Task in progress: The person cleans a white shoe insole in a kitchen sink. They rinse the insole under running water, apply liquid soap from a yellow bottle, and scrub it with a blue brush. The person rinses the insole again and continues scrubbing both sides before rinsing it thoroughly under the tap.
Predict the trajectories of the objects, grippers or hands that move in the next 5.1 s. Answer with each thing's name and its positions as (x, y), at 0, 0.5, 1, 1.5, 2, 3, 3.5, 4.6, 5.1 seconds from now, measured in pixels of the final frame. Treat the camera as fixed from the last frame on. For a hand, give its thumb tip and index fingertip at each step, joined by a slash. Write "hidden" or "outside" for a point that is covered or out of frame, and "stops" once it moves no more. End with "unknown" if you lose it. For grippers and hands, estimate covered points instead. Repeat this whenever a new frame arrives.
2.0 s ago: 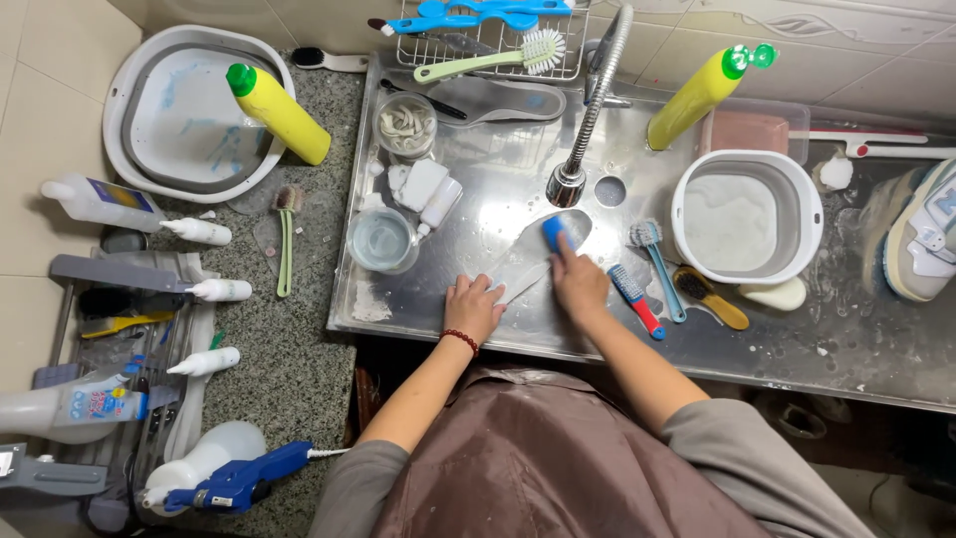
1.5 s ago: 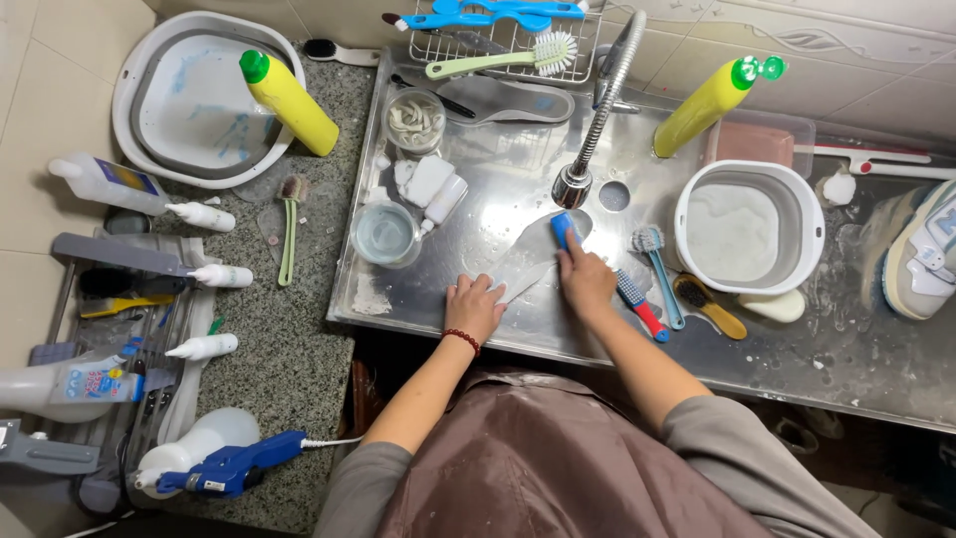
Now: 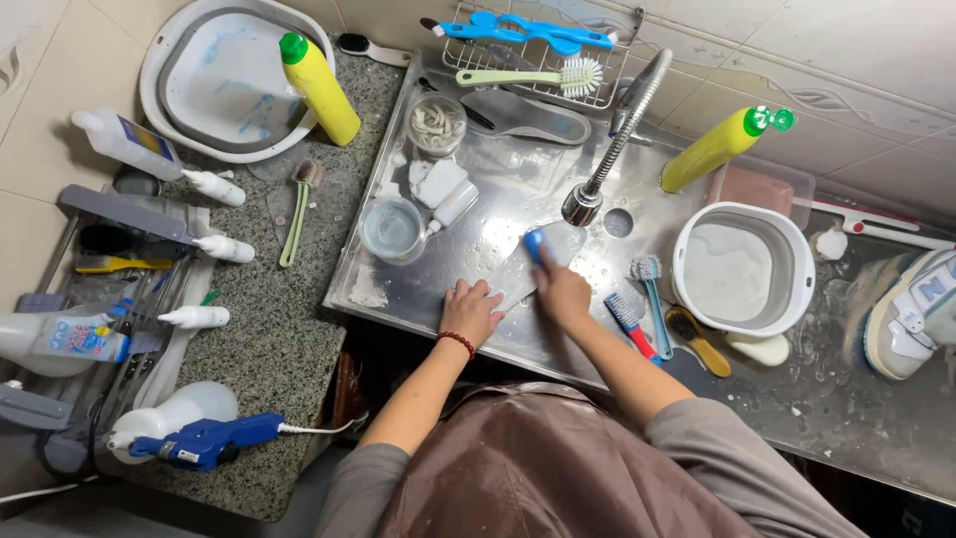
blue scrub brush: (536, 248) (567, 233) (533, 264) (585, 234) (568, 243) (589, 247) (526, 291) (551, 228) (558, 233)
right hand: (553, 261)/(560, 242) (548, 263)/(553, 243) (555, 271)/(562, 248) (565, 262)/(572, 240) (573, 258)/(586, 236) (567, 286)/(567, 264) (551, 297)/(550, 274) (544, 263)/(547, 247) (554, 254)/(561, 237)

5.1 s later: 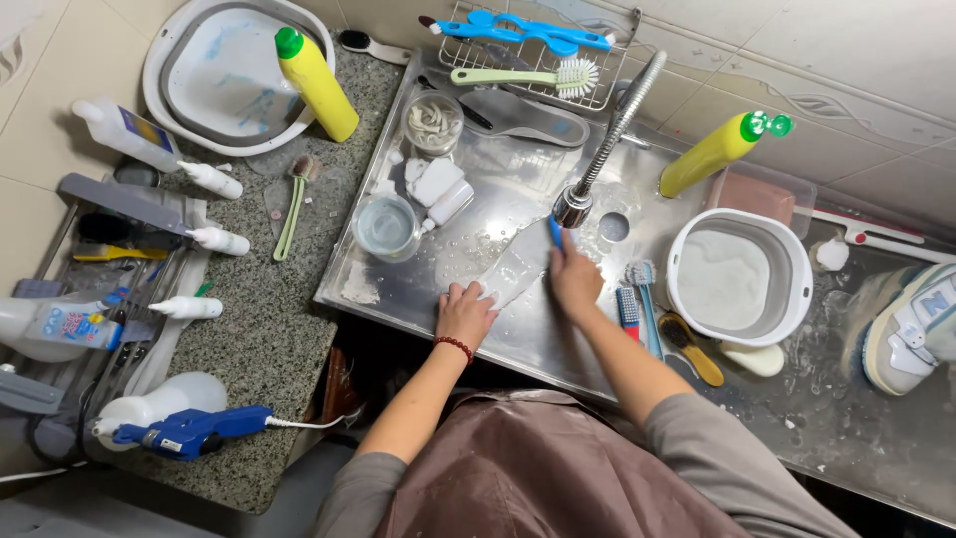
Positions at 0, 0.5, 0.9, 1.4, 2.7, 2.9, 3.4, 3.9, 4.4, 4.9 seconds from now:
white and blue shoe insole: (517, 265) (518, 263) (515, 269) (525, 271) (527, 257) (524, 265) (526, 269) (535, 283) (527, 283) (535, 289)
blue scrub brush: (556, 233) (520, 254) (546, 238) (516, 279) (522, 270) (557, 266) (535, 288) (598, 255) (573, 304) (545, 284)
left hand: (494, 317)/(494, 304) (494, 316)/(492, 304) (497, 317)/(496, 306) (496, 315)/(497, 303) (500, 317)/(501, 304) (497, 317)/(500, 304) (493, 319)/(496, 306) (482, 309)/(488, 304) (546, 320)/(530, 286) (519, 321)/(528, 314)
right hand: (550, 253)/(559, 237) (523, 279)/(525, 256) (533, 273)/(536, 251) (530, 285)/(530, 260) (542, 288)/(546, 265) (547, 301)/(546, 278) (540, 311)/(533, 288) (596, 276)/(599, 248) (565, 323)/(582, 303) (556, 304)/(560, 275)

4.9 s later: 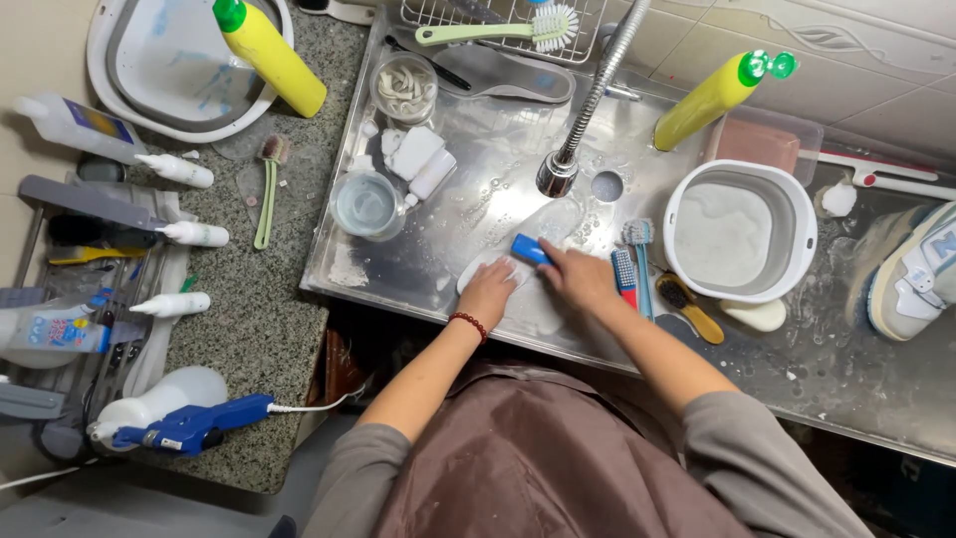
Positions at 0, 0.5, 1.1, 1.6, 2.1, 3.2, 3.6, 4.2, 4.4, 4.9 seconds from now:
blue scrub brush: (530, 250) (545, 229) (507, 243) (565, 216) (545, 245) (547, 231) (520, 255) (539, 225) (548, 222) (562, 226)
right hand: (543, 269)/(545, 239) (550, 245)/(561, 220) (529, 248)/(535, 219) (557, 242)/(569, 215) (544, 261)/(561, 233) (546, 251)/(566, 225) (537, 262)/(549, 232) (549, 249)/(564, 221) (544, 251)/(553, 221) (559, 252)/(575, 224)

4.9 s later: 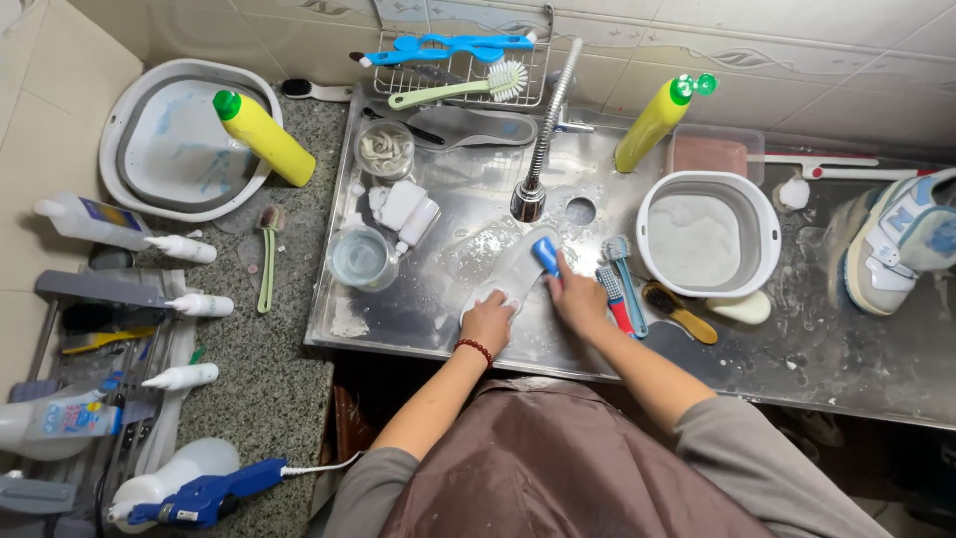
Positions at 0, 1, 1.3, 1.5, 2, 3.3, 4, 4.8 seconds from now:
white and blue shoe insole: (512, 276) (505, 277) (504, 282) (503, 278) (501, 281) (504, 267) (494, 273) (493, 274)
blue scrub brush: (547, 257) (486, 308) (496, 295) (484, 307) (521, 243) (563, 266) (546, 225) (513, 267)
left hand: (504, 325)/(514, 311) (478, 329)/(472, 324) (477, 330)/(471, 326) (477, 330)/(471, 323) (477, 332)/(472, 326) (491, 321)/(482, 287) (520, 334)/(508, 285) (520, 331)/(508, 285)
right hand: (549, 281)/(559, 253) (505, 312)/(504, 283) (508, 306)/(504, 278) (506, 304)/(505, 275) (527, 273)/(525, 248) (561, 281)/(575, 257) (526, 254)/(524, 233) (523, 272)/(527, 245)

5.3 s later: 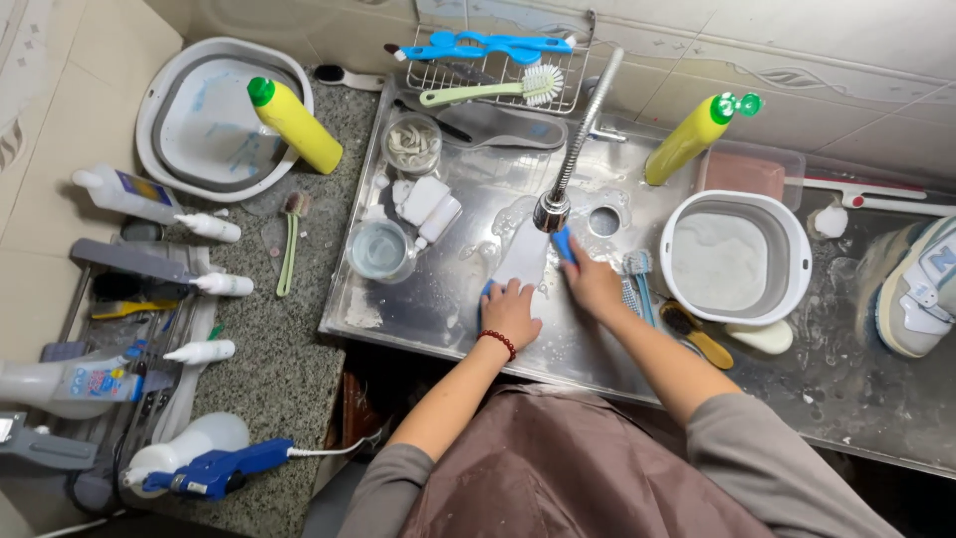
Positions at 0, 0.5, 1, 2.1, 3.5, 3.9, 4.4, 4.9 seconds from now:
white and blue shoe insole: (520, 269) (519, 286) (511, 273) (523, 284) (497, 294) stops
blue scrub brush: (565, 245) (605, 295) (577, 271) (545, 266) (544, 253) (549, 258) (550, 278) (564, 247)
left hand: (535, 319)/(529, 278) (538, 247)/(526, 221) (499, 312)/(476, 300) (513, 324)/(526, 285) (539, 292)/(532, 262) (532, 292)/(530, 263) (532, 302)/(534, 270) (532, 304)/(533, 270)
right hand: (574, 257)/(586, 232) (595, 314)/(611, 291) (575, 288)/(591, 266) (550, 289)/(551, 263) (544, 274)/(550, 251) (549, 277)/(557, 252) (552, 290)/(556, 264) (557, 262)/(567, 241)

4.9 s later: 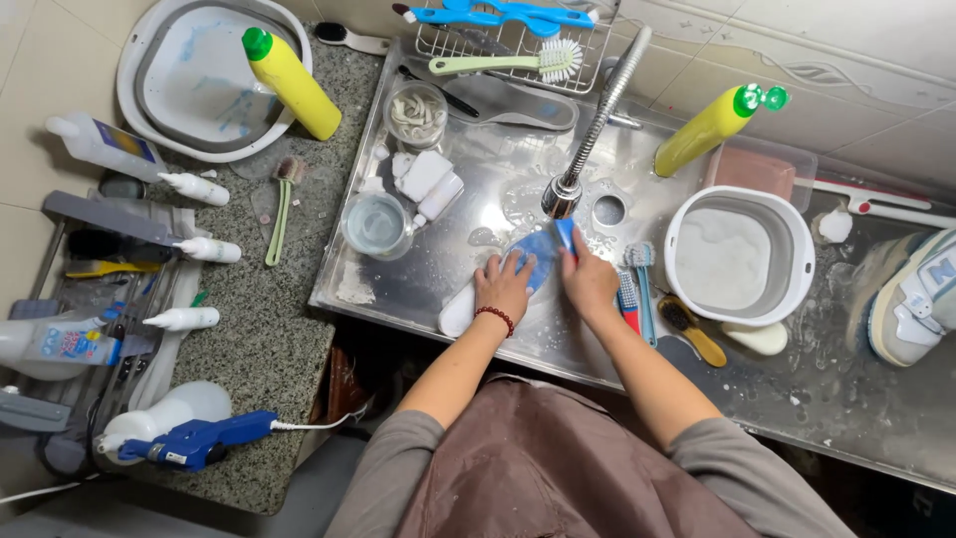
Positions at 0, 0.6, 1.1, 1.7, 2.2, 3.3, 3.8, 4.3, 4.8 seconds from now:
white and blue shoe insole: (497, 284) (496, 284) (489, 290) (477, 299) (486, 298) (515, 283) stops
blue scrub brush: (566, 236) (551, 229) (547, 232) (487, 279) (531, 281) (542, 295) (532, 287) (563, 259) (567, 257)
left hand: (528, 292)/(533, 257) (525, 295)/(529, 264) (518, 300)/(522, 279) (504, 316)/(506, 317) (511, 316)/(512, 316) (501, 315)/(511, 293) stops
right hand: (558, 251)/(569, 230) (547, 253)/(551, 228) (550, 245)/(559, 223) (517, 287)/(510, 264) (540, 305)/(535, 281) (549, 319)/(545, 295) (559, 296)/(561, 272) (559, 289)/(562, 265) (560, 281)/(569, 260)

